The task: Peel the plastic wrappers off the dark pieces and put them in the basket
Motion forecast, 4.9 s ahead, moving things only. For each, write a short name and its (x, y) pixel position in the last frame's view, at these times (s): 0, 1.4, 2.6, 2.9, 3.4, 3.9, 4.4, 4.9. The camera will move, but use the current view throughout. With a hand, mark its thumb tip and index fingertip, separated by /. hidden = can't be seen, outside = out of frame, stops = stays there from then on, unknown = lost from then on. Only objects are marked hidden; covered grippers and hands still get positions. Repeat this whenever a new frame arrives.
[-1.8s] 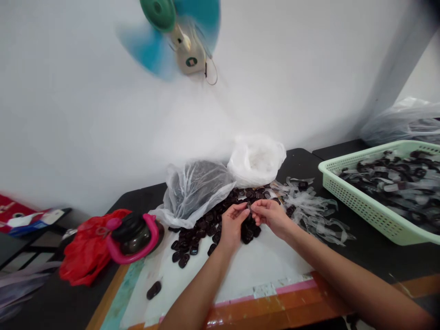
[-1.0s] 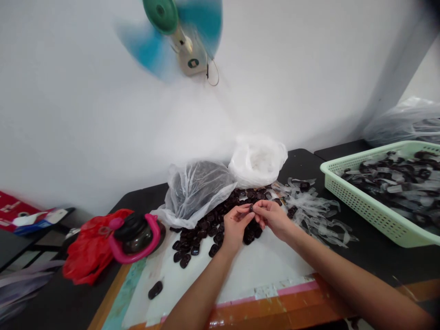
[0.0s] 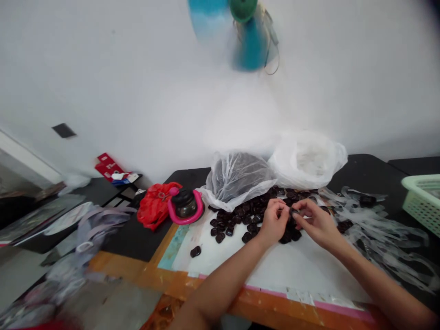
dark plastic piece: (196, 251) (213, 230) (279, 211) (280, 213) (279, 214) (276, 213) (278, 215) (279, 216)
translucent plastic strip: hidden hidden (299, 203) (288, 209) (287, 213) hidden hidden hidden
left hand: (290, 208)/(292, 213) (224, 232)/(220, 228) (283, 210)/(282, 205) (282, 210)/(285, 205) (282, 209)/(286, 206) (276, 219)/(278, 204) (288, 222)/(287, 206) (284, 221)/(287, 206)
right hand: (294, 215)/(294, 209) (403, 181)/(429, 168) (303, 205)/(301, 212) (292, 213)/(292, 217) (290, 212)/(290, 218) (287, 224)/(287, 227) (291, 220)/(289, 222) (292, 220)/(290, 222)

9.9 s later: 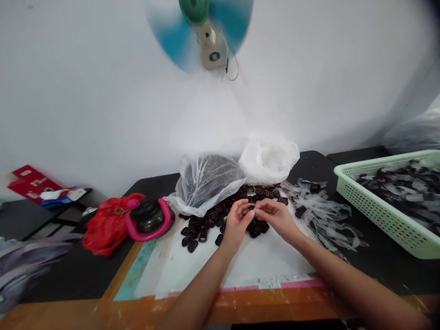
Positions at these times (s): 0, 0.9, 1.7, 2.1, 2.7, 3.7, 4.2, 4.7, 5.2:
dark plastic piece: hidden hidden hidden hidden hidden hidden (237, 210) (246, 211) (247, 212)
left hand: (253, 211)/(250, 203) (257, 217)/(254, 209) (259, 219)/(255, 210) (258, 218)/(255, 209) (251, 212)/(253, 215) (266, 233)/(262, 217) (244, 207)/(245, 206) (249, 209)/(251, 205) (249, 208)/(252, 209)
right hand: (255, 212)/(255, 212) (258, 215)/(262, 217) (259, 215)/(260, 215) (259, 214)/(258, 214) (254, 217)/(254, 209) (324, 169)/(369, 154) (295, 195)/(294, 192) (281, 191)/(279, 188) (274, 195)/(272, 195)

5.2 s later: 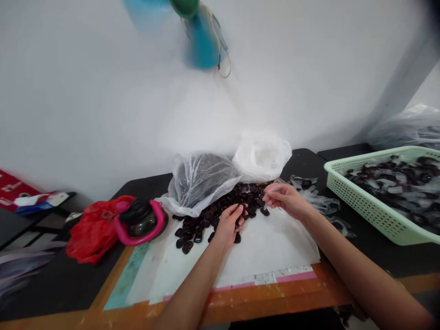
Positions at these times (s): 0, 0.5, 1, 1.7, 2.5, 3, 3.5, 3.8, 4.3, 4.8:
translucent plastic strip: (268, 192) (260, 190) (260, 189) (263, 209) (248, 211) hidden hidden hidden (255, 214) (243, 210)
left hand: (244, 206)/(247, 207) (243, 206)/(247, 206) (241, 205)/(245, 202) (243, 206)/(241, 201) (244, 207)/(245, 205) (245, 207)/(248, 207) (246, 209)/(246, 207) (247, 211)/(248, 208) (245, 216)/(248, 217) (241, 207)/(240, 208)
right hand: (268, 192)/(266, 192) (264, 194)/(263, 192) (261, 198)/(258, 191) (261, 203)/(266, 202) (250, 210)/(248, 206) (251, 210)/(251, 204) (250, 209)/(251, 204) (251, 209)/(249, 204) (251, 222)/(248, 214) (249, 216)/(251, 215)

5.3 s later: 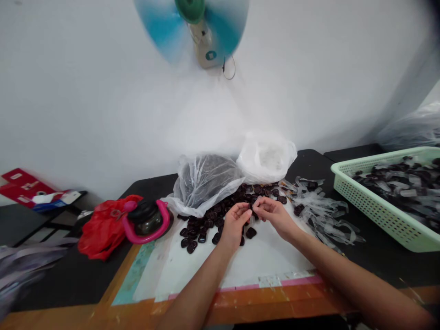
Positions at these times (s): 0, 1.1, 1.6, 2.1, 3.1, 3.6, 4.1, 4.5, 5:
translucent plastic strip: hidden hidden hidden hidden (291, 196) (272, 197) (267, 211) (256, 208) (255, 201)
left hand: (252, 211)/(249, 206) (253, 212)/(253, 206) (249, 209)/(252, 213) (244, 206)/(245, 210) (244, 209)/(244, 198) (241, 205)/(248, 206) (244, 208)/(249, 205) (248, 212)/(248, 207) (249, 209)/(250, 209)
right hand: (256, 208)/(256, 209) (257, 208)/(258, 212) (256, 208)/(258, 213) (255, 216)/(253, 213) (296, 199)/(299, 201) (274, 191)/(276, 192) (273, 211)/(262, 208) (265, 210)/(262, 210) (259, 207)/(260, 209)

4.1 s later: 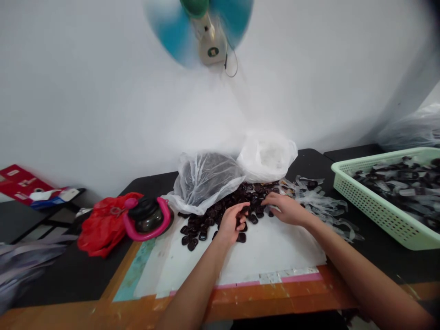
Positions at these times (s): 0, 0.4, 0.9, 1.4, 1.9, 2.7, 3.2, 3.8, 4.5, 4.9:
dark plastic piece: (244, 210) (245, 207) (248, 209) (270, 249) (253, 214) (252, 208) (254, 207) stops
translucent plastic strip: (267, 209) (257, 206) (256, 199) (262, 195) (258, 201) (255, 206) (258, 206) (258, 206) (259, 206) hidden
left hand: (245, 206)/(250, 204) (250, 210)/(249, 205) (250, 207)/(251, 207) (267, 235)/(269, 227) (258, 219)/(255, 212) (256, 212)/(249, 210) (256, 214)/(252, 211) (257, 215)/(253, 207) (258, 215)/(254, 207) (259, 218)/(256, 209)
right hand: (274, 209)/(263, 206) (266, 209)/(263, 208) (261, 205)/(261, 207) (264, 198)/(267, 200) (263, 204)/(263, 207) (256, 208)/(260, 212) (259, 206)/(262, 210) (261, 205)/(263, 209) (261, 204)/(265, 210) (259, 209)/(263, 214)

